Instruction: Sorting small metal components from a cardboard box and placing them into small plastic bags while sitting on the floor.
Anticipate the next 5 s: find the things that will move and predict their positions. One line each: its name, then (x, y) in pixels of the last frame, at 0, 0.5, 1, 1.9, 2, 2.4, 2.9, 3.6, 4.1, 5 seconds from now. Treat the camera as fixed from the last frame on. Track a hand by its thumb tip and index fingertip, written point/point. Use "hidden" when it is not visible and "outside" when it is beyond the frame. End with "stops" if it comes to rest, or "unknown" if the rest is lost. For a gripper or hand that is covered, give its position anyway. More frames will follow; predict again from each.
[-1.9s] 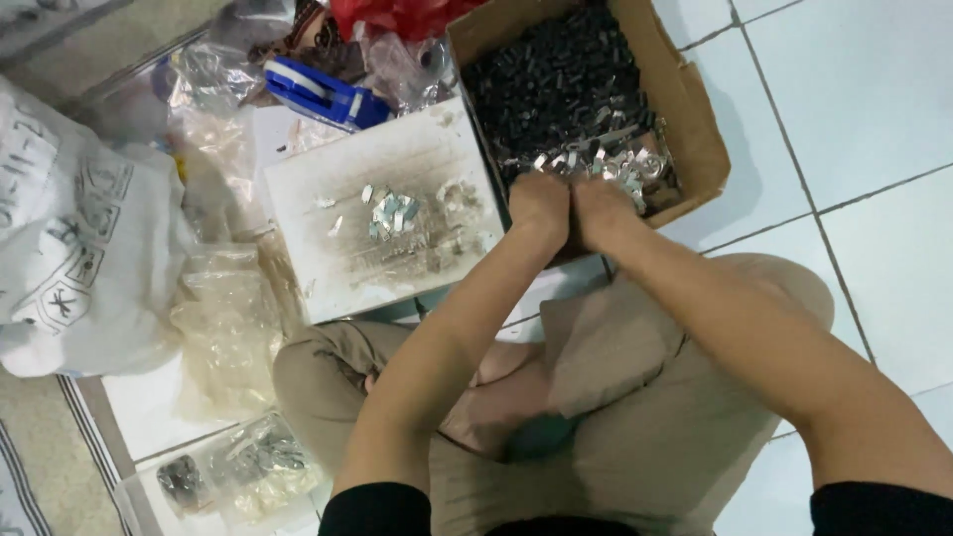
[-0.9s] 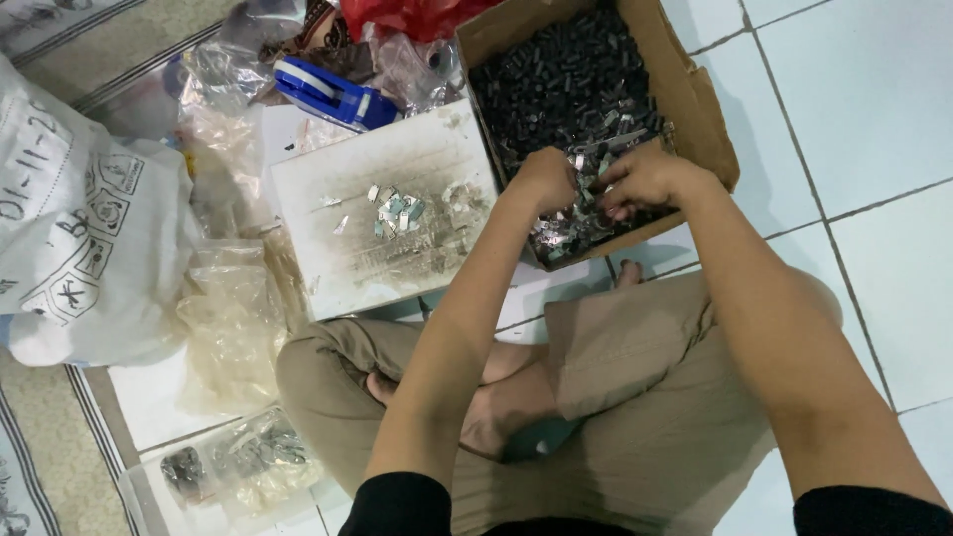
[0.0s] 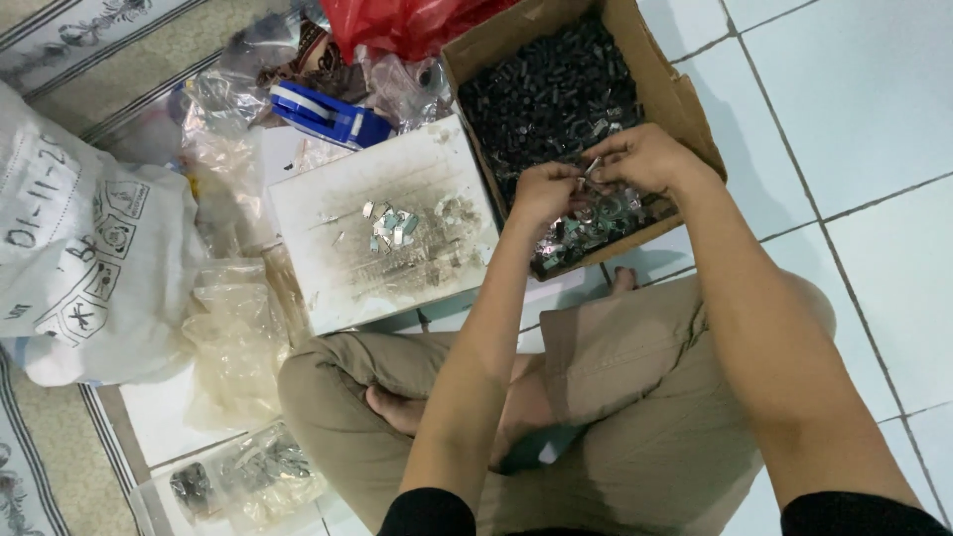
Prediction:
pinch of small metal pieces: (585, 174) (575, 164) (416, 206) hidden hidden hidden hidden hidden hidden hidden
left hand: (575, 185)/(580, 177) (561, 149)/(570, 155) (420, 211)/(420, 204) (538, 184)/(539, 171) (535, 177)/(542, 152) (534, 168)/(542, 147) (540, 165)/(538, 162) (547, 179)/(548, 163) (546, 188)/(547, 182) (549, 170)/(556, 164)
right hand: (596, 177)/(593, 158) (611, 154)/(594, 147) (621, 183)/(621, 160) (596, 162)/(584, 159) (593, 167)/(576, 162) (577, 176)/(566, 169) (581, 161)/(579, 157) (596, 149)/(591, 141) (590, 169)/(570, 159) (605, 172)/(599, 161)

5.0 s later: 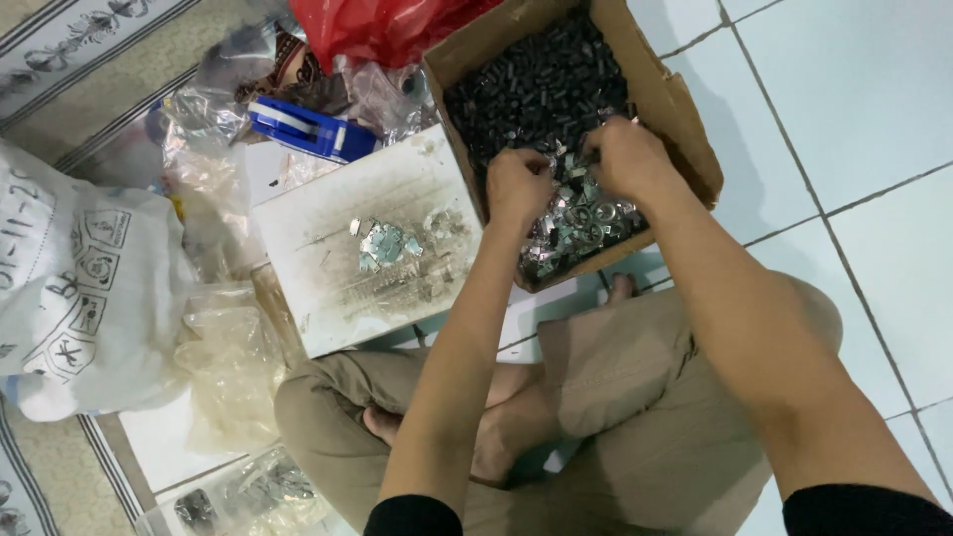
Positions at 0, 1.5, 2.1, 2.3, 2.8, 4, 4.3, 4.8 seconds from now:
pinch of small metal pieces: hidden (561, 159) (563, 173) (564, 177) (565, 188) (491, 186) (380, 231) hidden
left hand: (539, 172)/(546, 166) (551, 165)/(554, 153) (536, 202)/(537, 206) (537, 200)/(539, 207) (551, 205)/(554, 203) (471, 199)/(476, 189) (361, 237)/(364, 228) (342, 259)/(326, 226)
right hand: (597, 170)/(591, 159) (578, 164)/(576, 151) (600, 197)/(589, 171) (597, 195)/(584, 179) (584, 191)/(579, 187) (514, 187)/(509, 179) (409, 237)/(401, 226) (396, 257)/(385, 206)

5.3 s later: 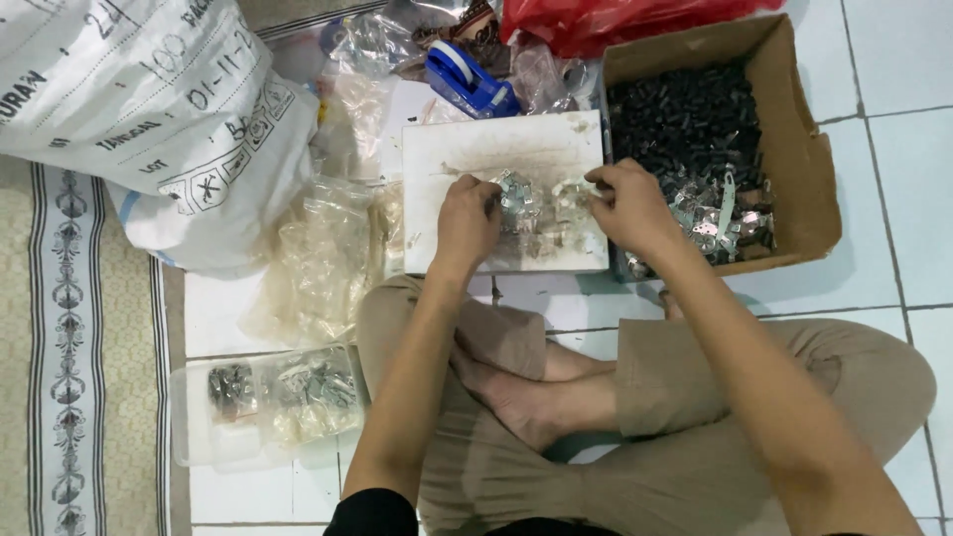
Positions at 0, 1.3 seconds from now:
left hand: (495, 208)/(499, 193) (646, 214)/(645, 209)
right hand: (596, 201)/(589, 182) (717, 235)/(704, 224)

